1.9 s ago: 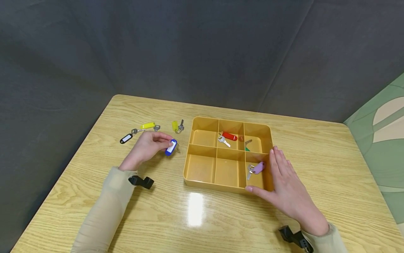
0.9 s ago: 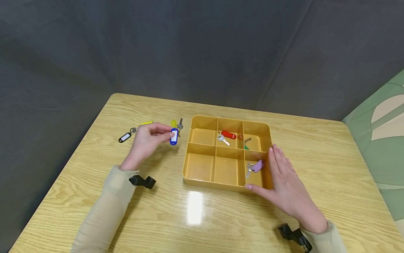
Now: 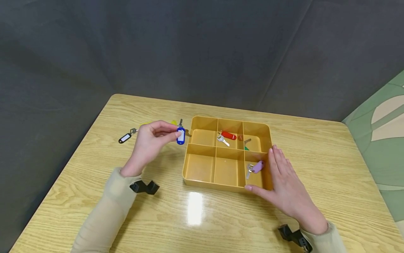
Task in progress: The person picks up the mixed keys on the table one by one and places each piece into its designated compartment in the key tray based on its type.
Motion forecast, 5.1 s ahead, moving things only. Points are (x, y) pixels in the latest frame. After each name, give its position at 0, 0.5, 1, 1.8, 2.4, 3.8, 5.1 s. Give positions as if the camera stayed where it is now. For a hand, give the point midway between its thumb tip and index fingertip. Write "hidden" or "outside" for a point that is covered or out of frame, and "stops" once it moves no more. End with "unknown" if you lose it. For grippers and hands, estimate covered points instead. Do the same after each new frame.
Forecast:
key with blue tag: (182, 136) (188, 137) (194, 139) (206, 147) (214, 151) (224, 178) (224, 178)
left hand: (183, 132) (189, 133) (197, 135) (210, 143) (218, 147) (231, 151) (225, 145)

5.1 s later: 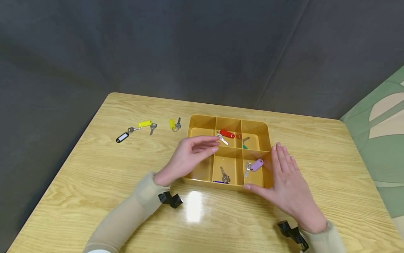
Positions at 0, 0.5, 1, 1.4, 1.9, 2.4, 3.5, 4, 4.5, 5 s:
left hand: (223, 144) (211, 136) (202, 134) (196, 132) (190, 131) (182, 128) (167, 124) (161, 123) (152, 122) (145, 122)

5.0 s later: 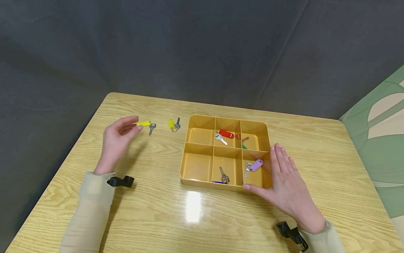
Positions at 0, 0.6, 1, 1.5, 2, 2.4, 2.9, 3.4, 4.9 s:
left hand: (144, 122) (137, 123) (133, 122) (134, 121) (135, 125) (135, 128) (132, 129) (131, 130) (137, 135)

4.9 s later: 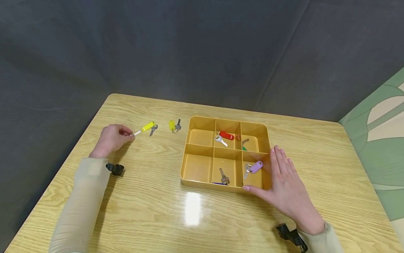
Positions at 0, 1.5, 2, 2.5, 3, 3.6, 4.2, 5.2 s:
key with black tag: (132, 136) (128, 142) (128, 143) (132, 141) (137, 137) (141, 134) (146, 132) (157, 130)
left hand: (138, 136) (138, 137) (138, 136) (141, 132) (144, 128) (147, 127) (150, 125) (160, 123)

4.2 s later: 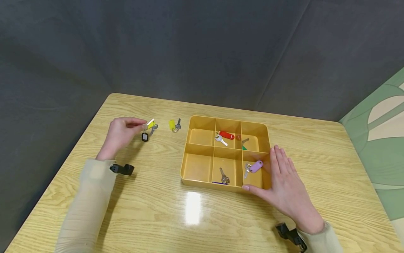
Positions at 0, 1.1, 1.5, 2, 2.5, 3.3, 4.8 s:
key with black tag: (146, 131) (157, 130) (159, 130) (162, 129) (166, 127) (175, 122) (190, 119)
left hand: (150, 124) (160, 123) (163, 123) (166, 122) (171, 121) (179, 115) (197, 112)

